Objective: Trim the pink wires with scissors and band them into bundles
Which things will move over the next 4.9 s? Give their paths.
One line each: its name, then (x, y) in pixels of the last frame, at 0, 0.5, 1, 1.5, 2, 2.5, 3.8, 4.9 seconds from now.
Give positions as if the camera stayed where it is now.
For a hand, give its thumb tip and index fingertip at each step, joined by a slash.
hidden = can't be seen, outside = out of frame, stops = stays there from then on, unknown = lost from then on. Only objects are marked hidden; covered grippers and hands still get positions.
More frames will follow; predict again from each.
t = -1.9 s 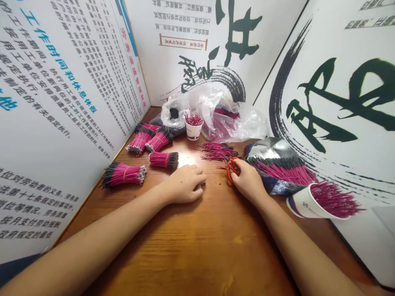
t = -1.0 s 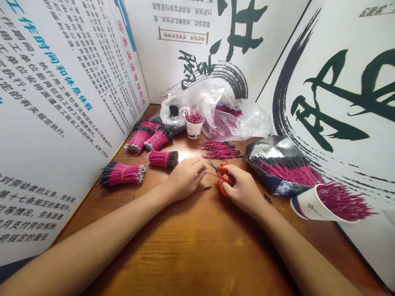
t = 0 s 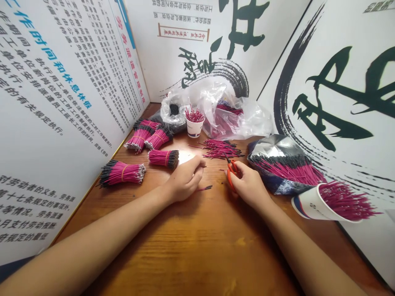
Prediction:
orange-handled scissors: (231, 172) (216, 181) stops
right hand: (226, 171)/(230, 176) (211, 185)/(221, 192) (212, 183)/(219, 190) stops

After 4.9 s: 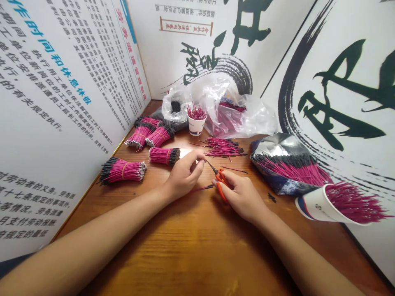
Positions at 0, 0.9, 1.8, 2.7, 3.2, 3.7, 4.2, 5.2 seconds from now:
orange-handled scissors: (220, 178) (220, 176) (219, 177) (220, 177) (221, 175) (236, 168) (235, 169) (231, 170)
pink wire with black tip: (199, 161) (199, 161) (199, 161) (199, 160) (200, 161) (211, 186) (212, 192) (203, 196)
pink wire with black tip: (235, 169) (235, 169) (235, 169) (235, 169) (235, 169) (235, 169) (230, 169) (216, 166)
left hand: (203, 161)/(205, 164) (204, 161)/(206, 164) (204, 161)/(206, 163) (204, 162)/(205, 162) (204, 163)/(206, 164) (210, 183)/(207, 184) (209, 192)/(207, 191) (204, 163)/(203, 168)
right hand: (215, 182)/(221, 190) (216, 181)/(222, 189) (214, 182)/(221, 191) (215, 181)/(222, 190) (218, 178)/(226, 187) (237, 172)/(238, 173) (236, 173)/(235, 173) (228, 174)/(229, 177)

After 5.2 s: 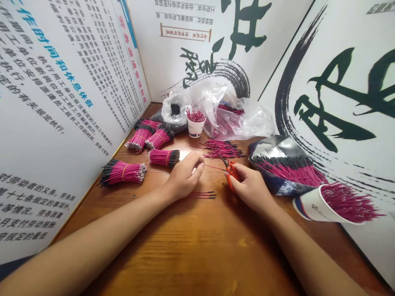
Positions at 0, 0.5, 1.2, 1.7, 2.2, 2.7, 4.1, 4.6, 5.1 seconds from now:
orange-handled scissors: (230, 172) (225, 175) (219, 179) stops
pink wire with black tip: (215, 168) (216, 173) (201, 165) stops
left hand: (204, 164)/(202, 170) (207, 172)/(205, 176) (201, 165)/(203, 168) stops
right hand: (227, 175)/(228, 179) (223, 179)/(231, 185) (215, 184)/(224, 191) stops

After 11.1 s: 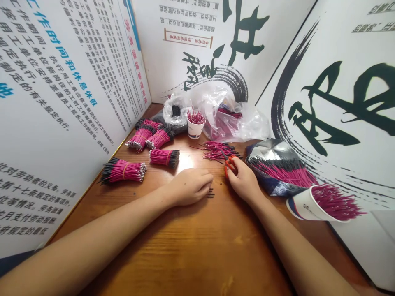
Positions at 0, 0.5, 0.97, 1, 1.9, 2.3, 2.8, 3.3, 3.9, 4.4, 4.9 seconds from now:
orange-handled scissors: (229, 164) (229, 164) (231, 163) (231, 163) (226, 173) (228, 171) (218, 179) (223, 177) (234, 168) (223, 179) (221, 180)
small bunch of loose pink wires: (219, 156) (219, 157) (218, 160) (218, 161) (216, 168) stops
left hand: (209, 185)/(206, 189) (209, 185)/(206, 189) (209, 185)/(206, 189) (209, 185)/(206, 189) (205, 175)/(204, 176) (204, 175)/(206, 176) (204, 178)/(212, 176) (204, 179)/(213, 176) (206, 176)/(215, 174) (213, 176)/(212, 179) (211, 179)/(212, 181)
right hand: (227, 169)/(226, 168) (227, 168)/(226, 164) (230, 166)/(228, 163) (230, 166)/(228, 164) (226, 178)/(225, 179) (229, 175)/(225, 172) (222, 184)/(218, 180) (224, 181)/(222, 178) (230, 172)/(230, 173) (217, 181)/(218, 183) (217, 184)/(223, 188)

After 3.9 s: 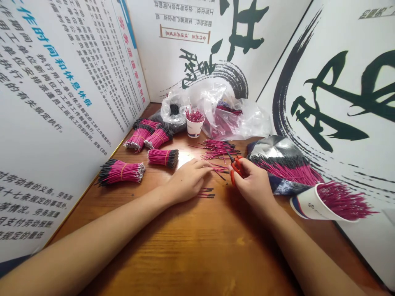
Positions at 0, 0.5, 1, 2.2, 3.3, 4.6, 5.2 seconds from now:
orange-handled scissors: (235, 167) (223, 178) (221, 179) (218, 179) stops
pink wire with black tip: (218, 173) (215, 175) (215, 175) (199, 163) stops
left hand: (206, 175)/(215, 173) (213, 175)/(212, 179) (210, 179)/(212, 181) (202, 164)/(205, 165) stops
right hand: (230, 170)/(231, 172) (217, 180)/(218, 182) (217, 183)/(223, 187) (211, 182)/(224, 189) stops

